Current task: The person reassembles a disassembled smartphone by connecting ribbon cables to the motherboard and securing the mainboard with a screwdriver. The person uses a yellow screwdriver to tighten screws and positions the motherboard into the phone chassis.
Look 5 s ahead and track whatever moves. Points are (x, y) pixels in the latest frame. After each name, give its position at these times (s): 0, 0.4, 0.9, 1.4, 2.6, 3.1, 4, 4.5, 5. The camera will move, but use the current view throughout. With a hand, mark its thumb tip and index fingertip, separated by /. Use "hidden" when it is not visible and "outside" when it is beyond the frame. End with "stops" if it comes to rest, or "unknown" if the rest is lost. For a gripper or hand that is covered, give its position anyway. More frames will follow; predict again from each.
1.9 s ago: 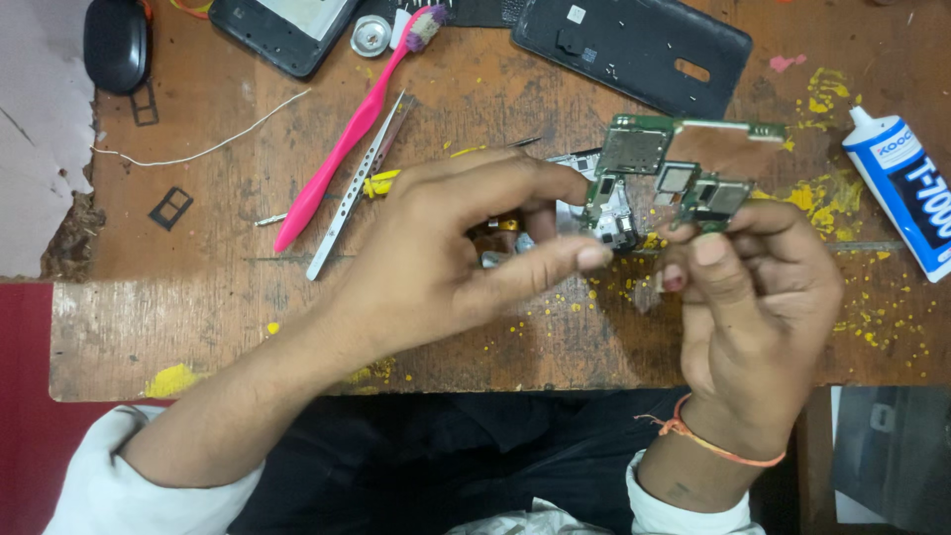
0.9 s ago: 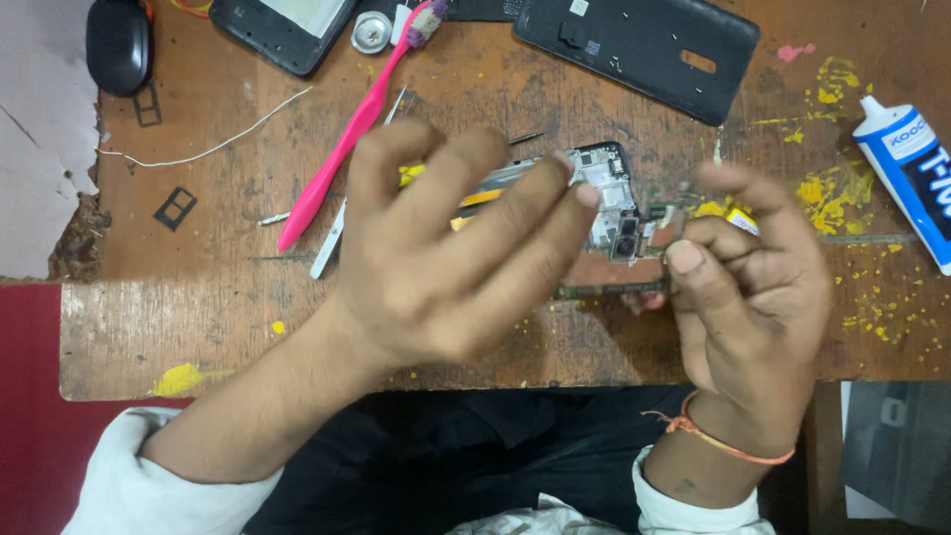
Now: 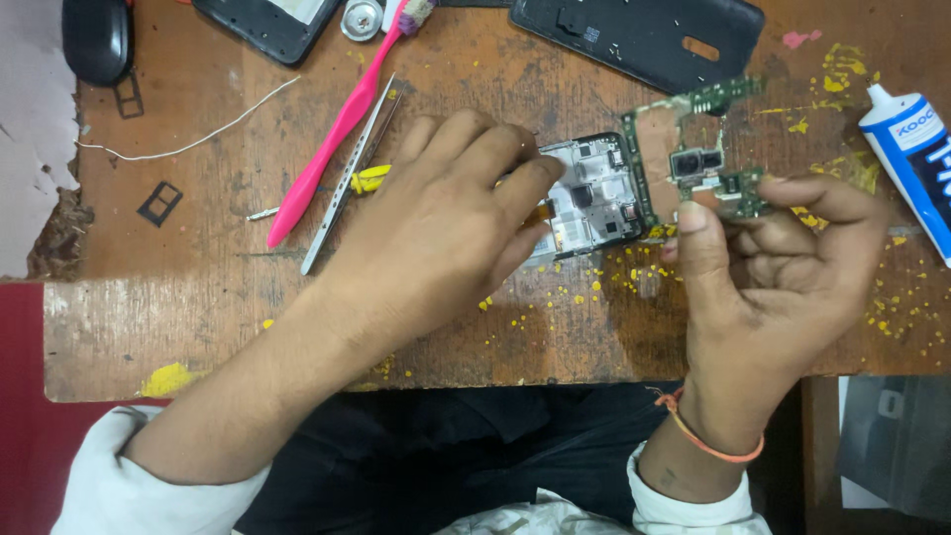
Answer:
green phone motherboard: (692, 159) (624, 174) (602, 179) (592, 193) (589, 198) (582, 200) (582, 220) (585, 225) (587, 227)
open phone chassis with orange ribbon cables: (532, 208) (524, 215) (520, 220) (519, 226) (516, 224) (520, 217) (515, 231) (521, 237) (526, 237)
left hand: (541, 230)/(555, 162) (503, 208)/(555, 140) (511, 218)/(535, 132) (505, 208)/(531, 138) (514, 242)/(553, 121) (529, 255)/(579, 161) (543, 299)/(562, 210) (542, 309)/(570, 210) (543, 303)/(576, 206)
right hand: (695, 206)/(769, 193) (623, 224)/(678, 190) (598, 244)/(665, 200) (598, 250)/(653, 202) (596, 254)/(635, 197) (599, 269)/(648, 201) (609, 274)/(643, 211) (599, 285)/(620, 214) (610, 285)/(611, 217)

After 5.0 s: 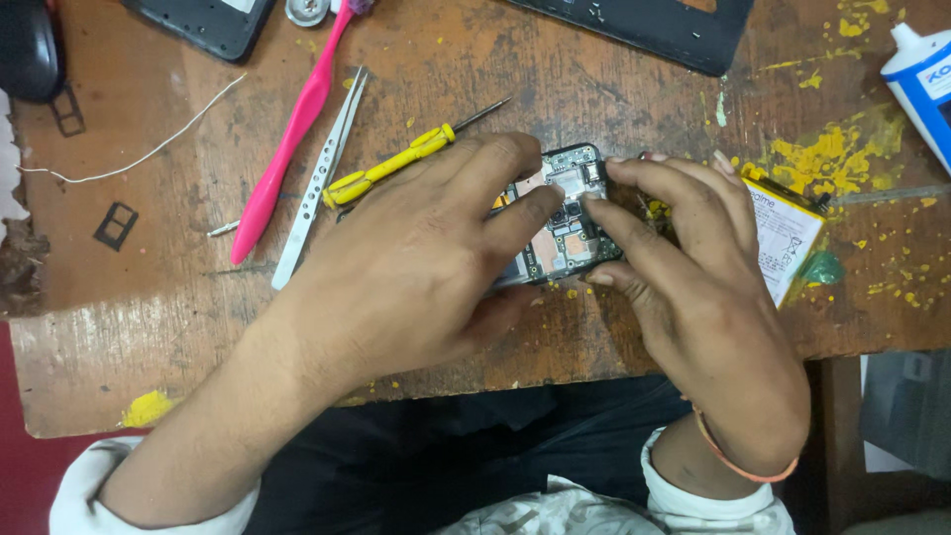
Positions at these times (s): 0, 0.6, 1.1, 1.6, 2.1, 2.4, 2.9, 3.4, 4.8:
small black and silver camera module: (636, 160) (636, 160) (636, 160) (636, 160) (636, 160) (636, 160) (636, 160) hidden (605, 239)
left hand: (523, 303)/(550, 194) (525, 310)/(556, 200) (534, 310)/(554, 199) (536, 311)/(551, 197) (535, 305)/(536, 228) (531, 301)/(552, 188) (523, 296)/(559, 137) (522, 301)/(545, 155) (526, 260)/(545, 189)
right hand: (595, 273)/(591, 200) (589, 281)/(580, 213) (583, 283)/(579, 207) (591, 280)/(577, 211) (608, 277)/(577, 212) (604, 278)/(577, 222) (584, 286)/(627, 194) (568, 296)/(598, 187) (628, 255)/(644, 231)

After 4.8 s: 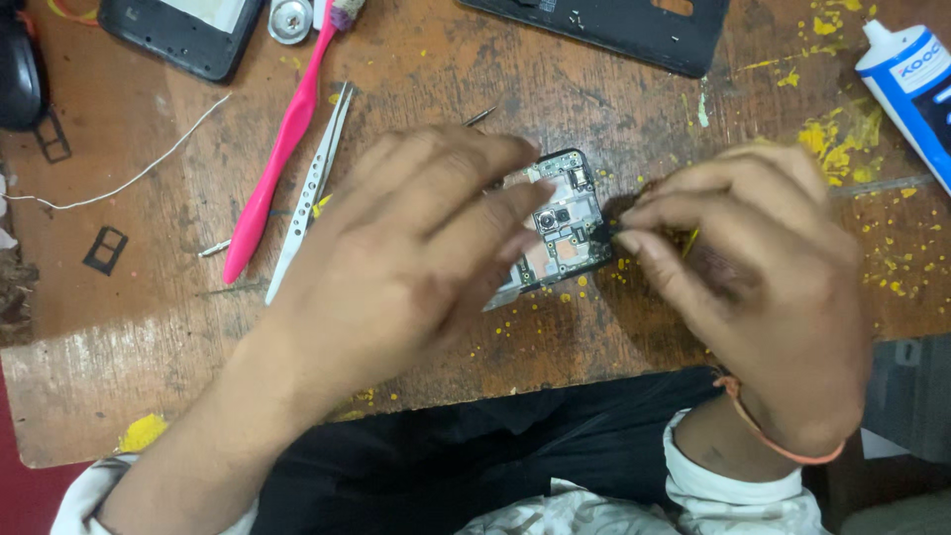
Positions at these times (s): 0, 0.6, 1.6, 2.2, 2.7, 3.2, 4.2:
left hand: (530, 252)/(547, 179) (534, 285)/(542, 212) (540, 308)/(559, 185) (535, 307)/(556, 189) (535, 307)/(556, 189) (532, 308)/(554, 188) (531, 305)/(564, 166)
right hand: (632, 242)/(649, 217) (626, 254)/(630, 223) (625, 247)/(623, 216) (634, 249)/(644, 229) (631, 254)/(639, 234) (615, 263)/(634, 237) (630, 248)/(624, 213)

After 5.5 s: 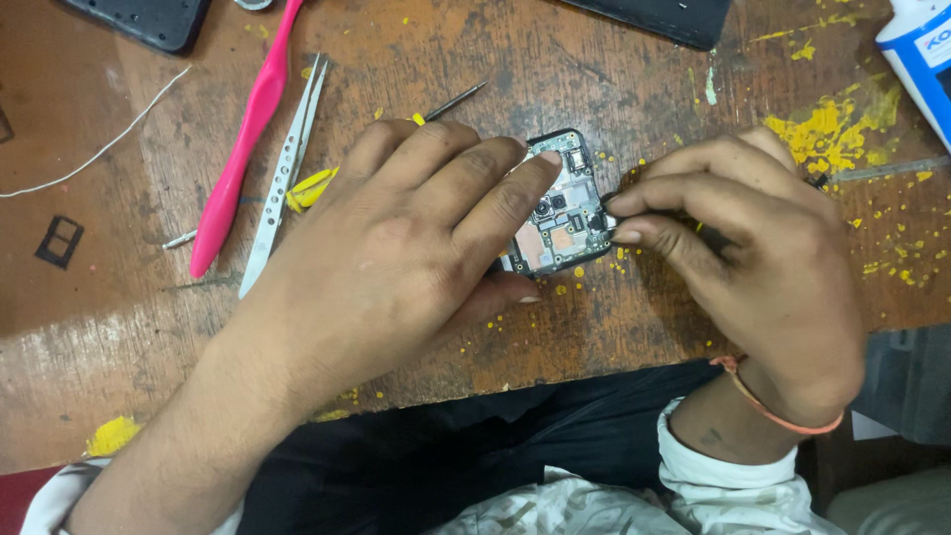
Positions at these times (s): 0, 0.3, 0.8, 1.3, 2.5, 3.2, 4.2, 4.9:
left hand: (529, 296)/(545, 160) (527, 295)/(543, 160) (521, 298)/(542, 161) (520, 298)/(545, 164) (522, 296)/(540, 176) (528, 296)/(533, 187) stops
right hand: (617, 234)/(624, 197) (613, 232)/(614, 198) (644, 227)/(629, 190) (636, 257)/(621, 218) (610, 246)/(630, 209) (617, 233)/(611, 198) (619, 232)/(627, 193) (614, 245)/(615, 195)

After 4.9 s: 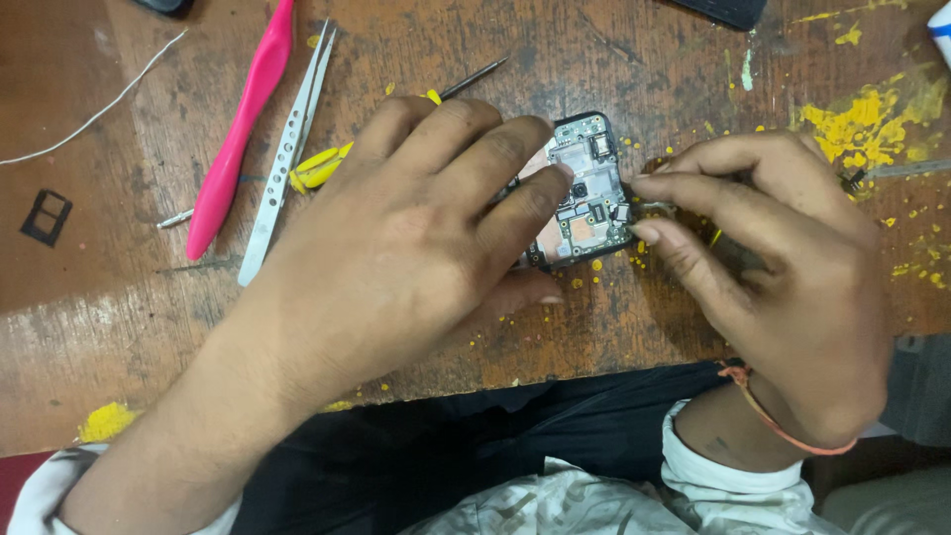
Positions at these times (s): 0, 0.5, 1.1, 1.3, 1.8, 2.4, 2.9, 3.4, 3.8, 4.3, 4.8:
green phone motherboard: (576, 190) (585, 189) (588, 209) (586, 213) (579, 217) (578, 220) (582, 198) (587, 194) (587, 192) (587, 187) (593, 180)
open phone chassis with orange ribbon cables: (489, 213) (468, 213) (465, 225) (464, 227) (460, 227) (462, 228) (461, 221) (466, 218) (467, 217) (467, 212) (470, 208)
small black and silver camera module: (621, 213) (616, 213) (613, 220) (612, 223) (609, 230) (608, 233) hidden hidden hidden hidden hidden
left hand: (545, 294)/(556, 169) (595, 274)/(583, 198) (595, 272)/(593, 203) (595, 276)/(597, 207) (581, 279)/(580, 222) (590, 281)/(590, 219) (594, 283)/(610, 217) (594, 280)/(623, 192) (596, 284)/(618, 192) (601, 260)/(609, 190) (595, 261)/(609, 189)
right hand: (638, 236)/(644, 182) (636, 243)/(637, 194) (635, 231)/(639, 198) (633, 233)/(639, 206) (633, 244)/(637, 212) (628, 245)/(635, 214) (635, 247)/(643, 214) (635, 272)/(639, 220) (631, 271)/(624, 232) (628, 266)/(632, 221) (655, 261)/(636, 218)

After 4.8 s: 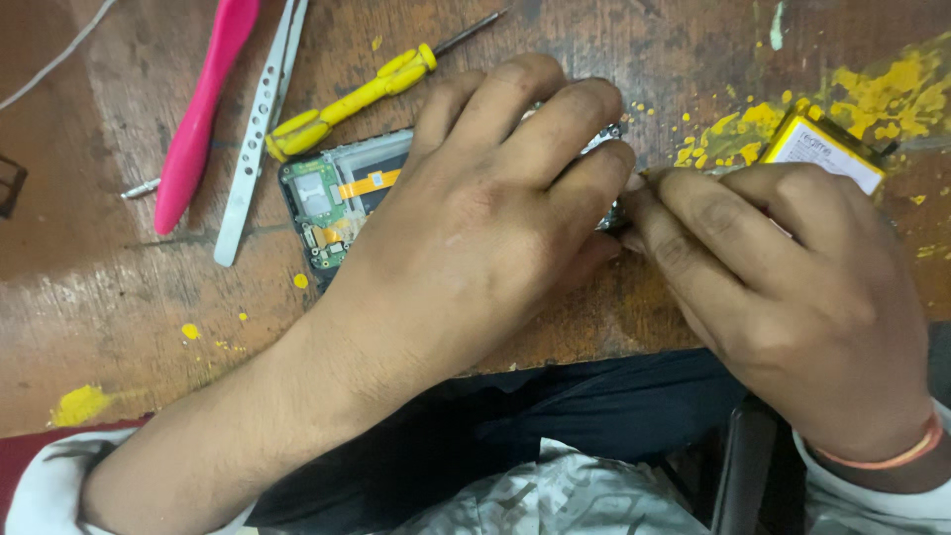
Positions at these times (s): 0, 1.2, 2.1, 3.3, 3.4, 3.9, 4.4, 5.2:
green phone motherboard: (594, 156) (587, 184) (570, 181) (579, 174) (577, 174) (577, 178) (576, 179) (574, 186)
open phone chassis with orange ribbon cables: (458, 190) (465, 206) (458, 206) (476, 203) (475, 203) (477, 210) (480, 211) (473, 221)
left hand: (596, 246)/(613, 167) (560, 298)/(582, 152) (528, 293)/(527, 195) (514, 291)/(525, 79) (509, 282)/(527, 82) (543, 322)/(504, 178) (522, 308)/(508, 159) (461, 240)/(509, 110)
right hand: (661, 243)/(642, 196) (630, 259)/(640, 207) (633, 250)/(635, 197) (579, 283)/(583, 185) (569, 292)/(571, 181) (560, 281)/(566, 189) (557, 279)/(558, 193) (555, 282)/(562, 207)

